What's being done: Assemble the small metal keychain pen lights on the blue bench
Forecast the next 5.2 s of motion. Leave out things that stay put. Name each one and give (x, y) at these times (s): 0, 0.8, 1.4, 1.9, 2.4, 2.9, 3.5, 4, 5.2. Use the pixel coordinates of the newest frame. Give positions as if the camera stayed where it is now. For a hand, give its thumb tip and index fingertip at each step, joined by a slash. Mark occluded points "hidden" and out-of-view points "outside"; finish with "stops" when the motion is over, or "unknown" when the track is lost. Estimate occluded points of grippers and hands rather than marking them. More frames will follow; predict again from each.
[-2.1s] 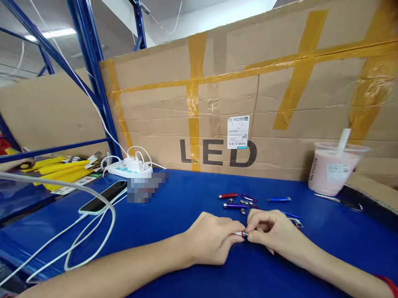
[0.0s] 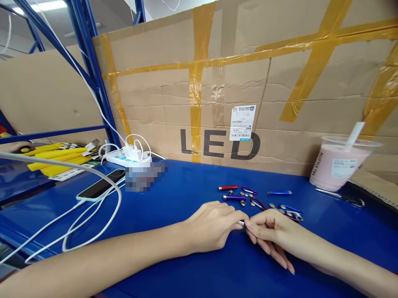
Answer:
red metal pen light: (240, 223) (234, 207) (233, 208) (231, 208) (222, 198) (223, 200) (222, 198) (222, 201) (226, 204)
red carabiner clip: (259, 204) (259, 204) (259, 204) (259, 204) (259, 204) (256, 204) (243, 207) (238, 213) (240, 203)
left hand: (239, 225)/(243, 224) (235, 208)/(240, 209) (235, 210)/(238, 212) (235, 210)/(236, 211) (227, 199)/(227, 198) (230, 200)/(229, 199) (230, 195)/(226, 196) (234, 205)/(228, 205) (242, 209)/(232, 207)
right hand: (241, 229)/(255, 245) (241, 216)/(241, 208) (244, 213)/(241, 209) (243, 211)/(238, 207) (260, 189)/(253, 179) (260, 204)/(259, 206) (250, 209)/(243, 208) (244, 215)/(237, 204) (249, 211)/(239, 206)

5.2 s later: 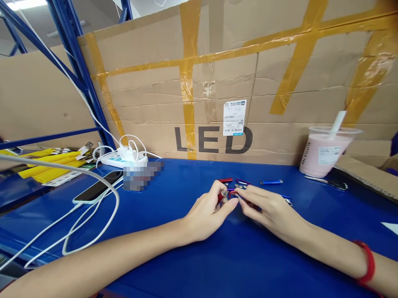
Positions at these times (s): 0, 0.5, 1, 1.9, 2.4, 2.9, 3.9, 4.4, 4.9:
red metal pen light: (221, 196) (229, 199) (227, 201) (225, 204) (221, 197) (218, 195) (219, 201) (213, 199) hidden
red carabiner clip: (234, 194) (237, 191) (235, 193) (235, 191) (235, 187) (233, 190) (235, 197) (224, 200) (201, 184)
left hand: (236, 199)/(227, 199) (238, 201)/(231, 208) (237, 204)/(235, 207) (235, 202)/(228, 207) (234, 194)/(229, 197) (226, 195)/(223, 191) (228, 200)/(228, 197) (216, 202)/(220, 197) (192, 184)/(196, 177)
right hand: (242, 200)/(233, 197) (244, 197)/(236, 188) (244, 197)/(235, 189) (243, 198)/(235, 192) (243, 198)/(231, 185) (244, 190)/(235, 191) (240, 201)/(231, 198) (241, 201)/(233, 199) (241, 202)/(234, 201)

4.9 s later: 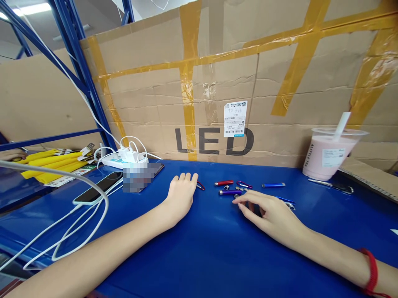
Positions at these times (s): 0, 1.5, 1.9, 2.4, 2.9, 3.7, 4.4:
purple metal pen light: (230, 192) (230, 192) (230, 192) (230, 192) (230, 197) (236, 183) (237, 200)
left hand: (190, 186)/(194, 179) (228, 222)/(231, 214) (228, 221)/(232, 217) (230, 205)/(232, 202) (225, 196)/(225, 194) (241, 188)/(236, 188) (242, 200)/(240, 196)
right hand: (240, 205)/(233, 205) (244, 207)/(237, 201) (251, 200)/(241, 199) (271, 180)/(261, 180) (265, 180)/(258, 181) (269, 192)/(268, 196) (261, 207)/(261, 208)

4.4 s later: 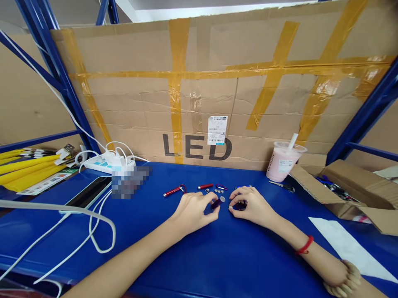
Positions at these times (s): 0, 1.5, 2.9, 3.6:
purple metal pen light: (215, 204) (216, 210) (244, 228) (214, 207)
left hand: (217, 206)/(216, 202) (217, 214)/(218, 211) (228, 233)/(233, 226) (214, 210)/(218, 202)
right hand: (232, 208)/(232, 209) (228, 212)/(226, 210) (239, 199)/(241, 199) (237, 199)/(234, 195)

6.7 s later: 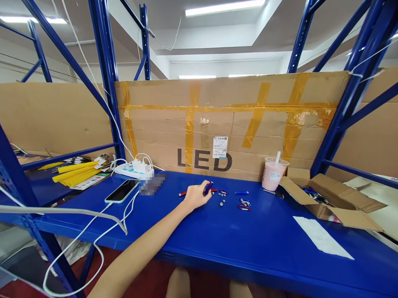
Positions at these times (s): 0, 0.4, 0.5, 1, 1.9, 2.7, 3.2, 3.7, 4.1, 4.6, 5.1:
purple metal pen light: (207, 189) (207, 187) (207, 188) (217, 197) (221, 198) (222, 199) (223, 202) (219, 198) stops
left hand: (210, 190)/(209, 184) (208, 188)/(207, 183) (209, 189)/(208, 184) (220, 197)/(219, 197) (224, 201)/(223, 200) (226, 202)/(222, 201) (227, 204)/(223, 203) (223, 199)/(221, 199) stops

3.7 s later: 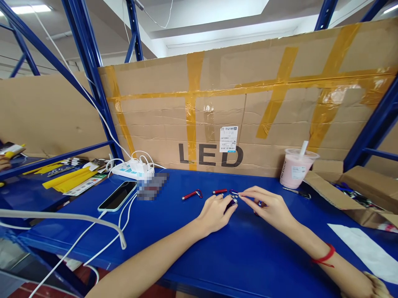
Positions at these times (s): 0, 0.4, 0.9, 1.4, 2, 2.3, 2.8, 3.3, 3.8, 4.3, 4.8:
purple metal pen light: (231, 204) (230, 203) (230, 203) (230, 204) (227, 200) (228, 200) (232, 207) (231, 211) (232, 212) (232, 209) (231, 208)
left hand: (236, 205)/(233, 204) (235, 203)/(232, 203) (235, 204)/(233, 203) (235, 205)/(233, 204) (232, 200)/(229, 198) (233, 202)/(232, 200) (237, 209)/(236, 205) (236, 212)/(234, 209) stops
right hand: (245, 198)/(239, 197) (243, 201)/(237, 199) (244, 200)/(239, 198) (240, 205)/(235, 204) (239, 214)/(236, 207) (238, 215)/(233, 210) (237, 214)/(232, 209) (235, 217)/(230, 211) (236, 215)/(233, 214) (238, 212)/(235, 210) (237, 211)/(234, 205)

